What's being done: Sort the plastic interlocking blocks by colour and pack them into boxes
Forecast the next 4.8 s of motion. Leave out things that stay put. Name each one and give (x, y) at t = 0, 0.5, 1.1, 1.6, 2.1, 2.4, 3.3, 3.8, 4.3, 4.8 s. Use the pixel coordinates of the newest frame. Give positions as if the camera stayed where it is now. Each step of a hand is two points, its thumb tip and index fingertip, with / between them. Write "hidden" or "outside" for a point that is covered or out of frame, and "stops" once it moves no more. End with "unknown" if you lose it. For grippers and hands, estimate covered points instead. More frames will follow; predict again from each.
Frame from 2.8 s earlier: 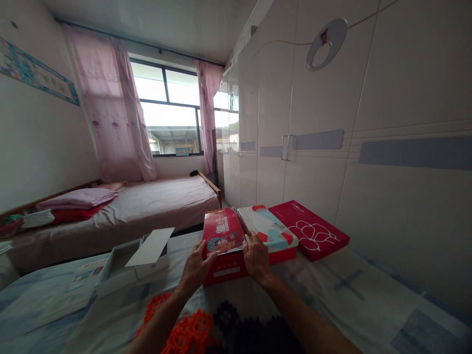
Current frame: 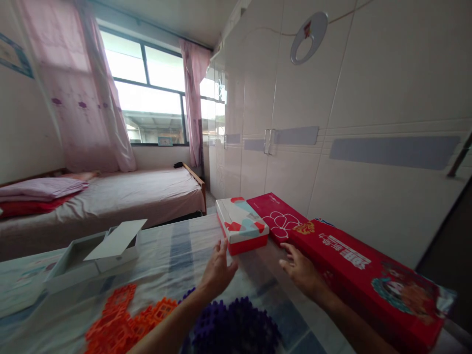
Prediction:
white cardboard sheet: (117, 240) (117, 240) (117, 240) (130, 236) (177, 251) (140, 230) (83, 282) stops
white open box with logo: (118, 254) (118, 254) (123, 249) (127, 246) (165, 237) (165, 237) (176, 233) (193, 246) (186, 252) (186, 252)
white open box with grey interior: (75, 263) (75, 263) (75, 263) (92, 251) (128, 269) stops
bunch of purple blocks: (247, 329) (247, 329) (247, 329) (247, 329) (247, 329) (247, 329) (228, 306) (206, 236) (188, 251) (188, 251)
left hand: (236, 264)/(229, 241) (248, 255)/(237, 229) (112, 256)/(102, 245) (119, 254)/(128, 248) (156, 273)/(168, 263) (110, 266)/(122, 250) (179, 251)/(182, 240) (197, 270)/(202, 269) (184, 283)/(192, 272) (155, 351)/(168, 332)
right hand: (283, 257)/(282, 244) (277, 250)/(279, 240) (211, 258)/(212, 245) (149, 257)/(137, 244) (205, 287)/(203, 263) (246, 326)/(246, 287) (219, 311)/(222, 295) (198, 227)/(203, 228) (199, 234)/(197, 233) outside/(181, 293)

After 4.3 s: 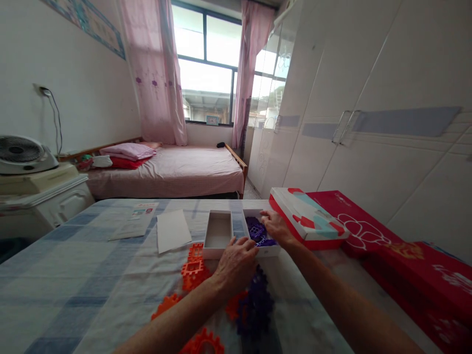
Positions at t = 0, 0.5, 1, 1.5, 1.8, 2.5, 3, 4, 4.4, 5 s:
white cardboard sheet: (173, 230) (173, 230) (173, 230) (173, 230) (173, 230) (173, 230) (173, 230) (174, 227) (173, 224) (244, 210)
small bunch of purple blocks: (258, 280) (256, 289) (271, 294) (262, 228) (258, 228) hidden hidden hidden hidden hidden
purple frame block: (254, 311) (254, 311) (254, 311) (254, 311) (253, 323) (254, 225) hidden hidden hidden hidden
left hand: (256, 261)/(262, 253) (236, 310)/(246, 299) (239, 305)/(250, 302) (237, 299)/(244, 302) (235, 299)/(243, 299) (237, 297)/(243, 300) (218, 266)/(225, 262) (173, 237)/(162, 229) (175, 229)/(171, 230) (233, 224)/(234, 220)
right hand: (264, 218)/(260, 215) (253, 343)/(249, 268) (266, 300)/(269, 283) (257, 234)/(263, 225) (255, 342)/(261, 315) (262, 227)/(259, 222) (267, 245)/(266, 247) (215, 242)/(205, 235) (176, 234)/(185, 228) (261, 215)/(256, 205)

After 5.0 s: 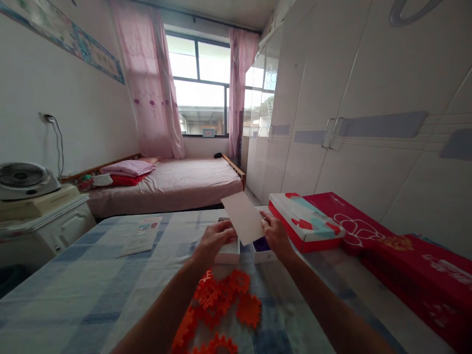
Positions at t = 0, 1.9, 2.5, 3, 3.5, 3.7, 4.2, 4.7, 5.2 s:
white cardboard sheet: (244, 217) (407, 324) (404, 306) (408, 309) stops
white open box with logo: (263, 248) (387, 331) (394, 322) (407, 334) stops
bunch of orange blocks: hidden (234, 291) (234, 291) (224, 295) (215, 299) (221, 305) (246, 296) stops
right hand: (260, 221)/(255, 212) (436, 342)/(425, 316) (407, 334)/(414, 305) (338, 327)/(328, 290) (212, 328)/(212, 276) (221, 326)/(217, 284) outside/(261, 326) outside outside

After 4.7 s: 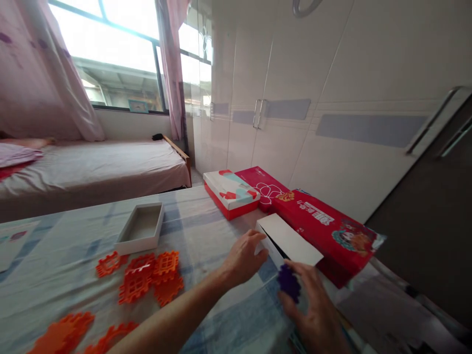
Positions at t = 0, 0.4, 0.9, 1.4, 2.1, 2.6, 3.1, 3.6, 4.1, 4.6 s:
white cardboard sheet: (289, 239) (284, 237) (286, 238) (287, 239) (281, 245) (285, 242) (270, 236) stops
white open box with logo: (280, 252) (280, 252) (280, 252) (280, 252) (280, 252) (283, 256) (264, 246) stops
purple solid block: (289, 282) (315, 253) (315, 241) (313, 249) hidden hidden hidden hidden hidden hidden
bunch of orange blocks: (153, 275) (153, 275) (153, 275) (153, 275) (153, 275) (153, 275) (153, 275) (146, 276) (155, 274) (180, 245)
small bunch of orange blocks: hidden hidden hidden hidden hidden hidden hidden hidden (100, 316) (122, 282)
left hand: (264, 251)/(269, 238) (293, 252)/(276, 225) (297, 248)/(278, 223) (273, 218)/(273, 207) (265, 214)/(263, 211) (261, 220)/(259, 213) (229, 244)/(230, 231) outside (118, 270)/(121, 253) (125, 250)/(127, 237)
right hand: (281, 292)/(282, 265) (315, 255)/(317, 244) (314, 244)/(311, 236) (312, 254)/(315, 241) (317, 259)/(325, 243) (286, 261)/(306, 242) unknown

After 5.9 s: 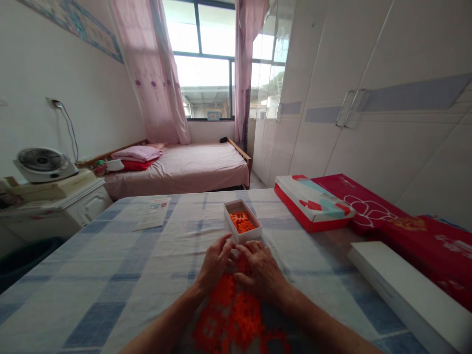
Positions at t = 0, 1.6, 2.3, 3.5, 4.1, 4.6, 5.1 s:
white open box with grey interior: (242, 220) (258, 222) stops
small bunch of orange blocks: (237, 267) hidden (253, 214) hidden hidden hidden hidden
handful of orange blocks: (247, 317) (247, 317) (242, 321) (227, 281) (228, 272) (261, 214) (259, 221)
few orange square blocks: (214, 323) (214, 323) (214, 323) (211, 319) (219, 305) (233, 290) (233, 295)
left hand: (232, 240)/(232, 234) (251, 230)/(249, 224) (228, 279)/(226, 262) (215, 343)/(215, 284) (219, 323)/(224, 271) (228, 289)/(232, 265) (224, 315)/(228, 279)

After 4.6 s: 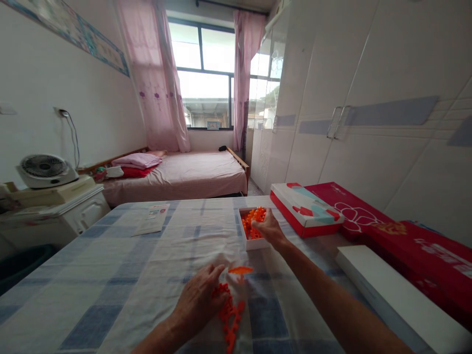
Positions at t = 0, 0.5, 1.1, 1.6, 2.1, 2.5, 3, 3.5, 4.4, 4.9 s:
few orange square blocks: (226, 290) (228, 296) (226, 305) (255, 230) stops
orange triangular block: (232, 325) (232, 325) (230, 340) (252, 242) (262, 255) (262, 255) (262, 255) (262, 255) (255, 219) hidden
left hand: (222, 292)/(227, 268) (218, 317)/(223, 282) (216, 303)/(218, 296) (247, 235)/(243, 235) (248, 238)/(253, 232) (257, 241)/(258, 236) (249, 229)/(254, 227) (254, 234)/(259, 229) (216, 225)/(220, 221) (161, 223)/(148, 221)
right hand: (253, 223)/(259, 211) (243, 297)/(237, 276) (239, 325)/(230, 322) (267, 219)/(264, 220) (256, 219)/(251, 219) (252, 219)/(248, 218) (279, 244)/(275, 245) (260, 264)/(268, 243) (253, 219)/(252, 214) (252, 221)/(248, 215)

